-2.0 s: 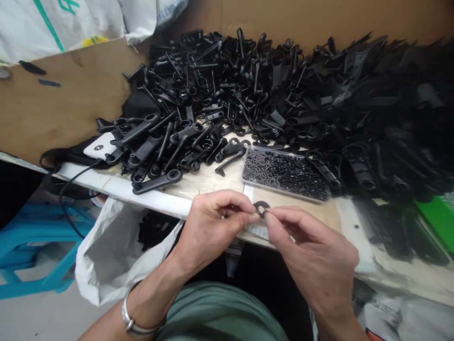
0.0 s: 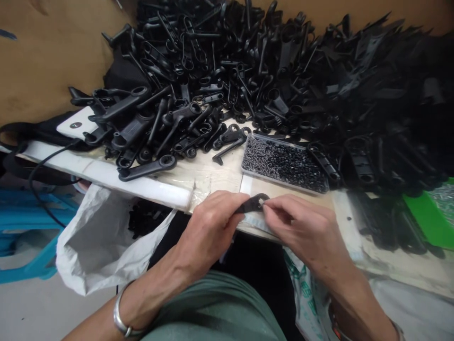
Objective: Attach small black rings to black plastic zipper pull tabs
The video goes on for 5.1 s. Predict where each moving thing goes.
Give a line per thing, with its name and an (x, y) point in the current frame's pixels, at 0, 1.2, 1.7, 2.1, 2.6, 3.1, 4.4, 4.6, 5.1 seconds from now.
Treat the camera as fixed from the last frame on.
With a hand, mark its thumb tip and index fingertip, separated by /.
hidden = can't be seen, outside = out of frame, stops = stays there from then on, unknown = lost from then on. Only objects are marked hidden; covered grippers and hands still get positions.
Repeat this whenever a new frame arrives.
black plastic pull tab: (251, 204) (250, 203) (250, 202) (246, 202) (253, 201) (266, 203) (356, 211) stops
black plastic pull tab: (229, 150) (229, 150) (229, 150) (229, 150) (229, 150) (229, 150) (227, 147) (228, 145) (235, 196)
left hand: (238, 212)/(253, 203) (241, 212)/(255, 216) (241, 213)/(255, 216) (242, 212)/(254, 220) (235, 211)/(263, 211) (238, 220)/(277, 213) (216, 157)/(212, 164) (214, 152)/(212, 163) (214, 202)/(219, 203)
right hand: (273, 208)/(267, 211) (265, 206)/(271, 220) (273, 206)/(272, 219) (267, 210)/(257, 219) (288, 203)/(283, 204) (297, 205)/(283, 191) (380, 204)/(372, 189) (365, 205)/(359, 190) (291, 172)/(283, 169)

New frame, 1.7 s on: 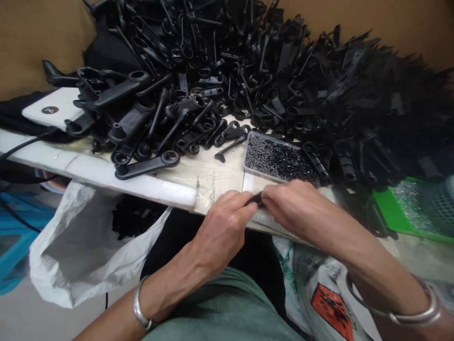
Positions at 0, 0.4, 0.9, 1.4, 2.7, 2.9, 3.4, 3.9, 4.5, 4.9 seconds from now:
black plastic pull tab: (254, 199) (250, 199) (258, 198) (272, 200) (348, 205) stops
black plastic pull tab: (231, 148) (231, 148) (231, 148) (231, 148) (229, 144) (231, 142) (241, 194) (245, 194) (248, 194) (268, 194)
left hand: (249, 211)/(261, 213) (251, 209)/(260, 216) (243, 209)/(269, 208) (247, 217)/(284, 209) (221, 154)/(216, 162) (219, 149)/(216, 160) (225, 200)/(228, 202) (235, 198)/(237, 201) (244, 200)/(246, 194) (284, 172)/(293, 170)
right hand: (276, 203)/(276, 215) (271, 206)/(262, 215) (294, 200)/(285, 200) (305, 202)/(287, 189) (364, 199)/(358, 187) (355, 200)/(350, 188) (291, 171)/(283, 168) (287, 167)/(284, 175) (277, 165)/(274, 169) (292, 171)/(287, 179)

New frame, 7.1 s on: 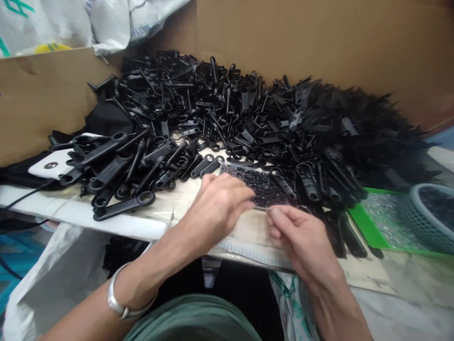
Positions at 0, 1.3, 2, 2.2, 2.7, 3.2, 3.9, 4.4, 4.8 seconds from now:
black plastic pull tab: (231, 223) (231, 223) hidden hidden hidden hidden hidden (221, 224) (220, 225)
left hand: (252, 201)/(252, 203) (230, 220)/(236, 219) (235, 223)/(232, 215) (236, 226)/(233, 219) (234, 226)/(231, 222) (235, 227)/(230, 221) (229, 230)/(234, 230) (219, 230)/(226, 221) (207, 237)/(217, 232)
right hand: (268, 209)/(267, 217) (272, 191)/(268, 189) (239, 225)/(241, 218) (237, 226)/(239, 222) (239, 227)/(237, 225) (237, 228)/(236, 227) (238, 229)/(234, 229) (246, 224)/(243, 226) (240, 229)/(237, 233)

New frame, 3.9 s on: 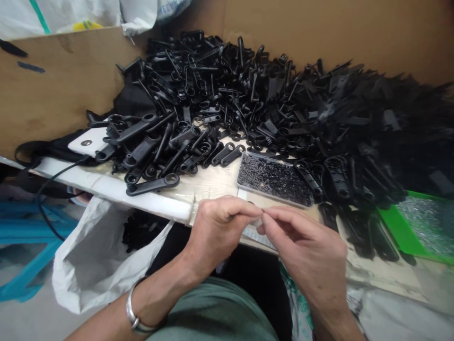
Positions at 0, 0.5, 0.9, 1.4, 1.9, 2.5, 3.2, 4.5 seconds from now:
small black ring: (264, 210) (266, 210) (259, 214) (249, 212) hidden hidden hidden hidden
left hand: (255, 215)/(262, 214) (245, 214)/(253, 206) (229, 220)/(240, 217) (229, 221)/(240, 216) (229, 220)/(245, 216) (224, 224)/(247, 223) (222, 226)/(243, 224) (224, 223)/(239, 215)
right hand: (265, 214)/(262, 214) (272, 211)/(269, 212) (263, 216)/(260, 220) (257, 215)/(251, 219) (252, 218)/(251, 226) (254, 214)/(256, 227) (256, 215)/(261, 228) (263, 217)/(255, 228)

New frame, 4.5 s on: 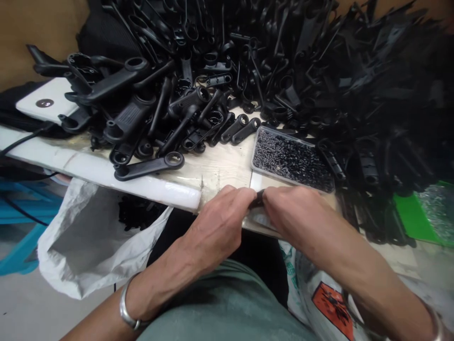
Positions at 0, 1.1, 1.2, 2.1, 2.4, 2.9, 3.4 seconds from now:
black plastic pull tab: (256, 199) (258, 198) (259, 198) (269, 200) (274, 198) (271, 199) (268, 200)
left hand: (237, 211)/(257, 203) (231, 213)/(261, 210) (231, 216)/(261, 210) (238, 214)/(276, 209) (252, 212)/(277, 204) (241, 220)/(277, 211) (238, 220)/(279, 209)
right hand: (283, 206)/(275, 218) (278, 204)/(276, 219) (278, 204)/(278, 220) (287, 202)/(276, 189) (290, 197)/(277, 189) (293, 197)/(277, 187) (296, 200)/(284, 186)

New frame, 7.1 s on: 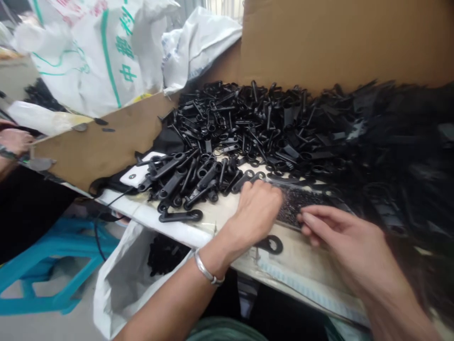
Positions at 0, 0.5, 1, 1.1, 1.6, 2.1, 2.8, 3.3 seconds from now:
left hand: (267, 199)/(273, 206) (271, 199)/(277, 211) (271, 205)/(284, 210) (266, 205)/(282, 209) (270, 200)/(284, 201) (281, 204)/(290, 197) (286, 205)/(284, 196) (285, 204)/(278, 197)

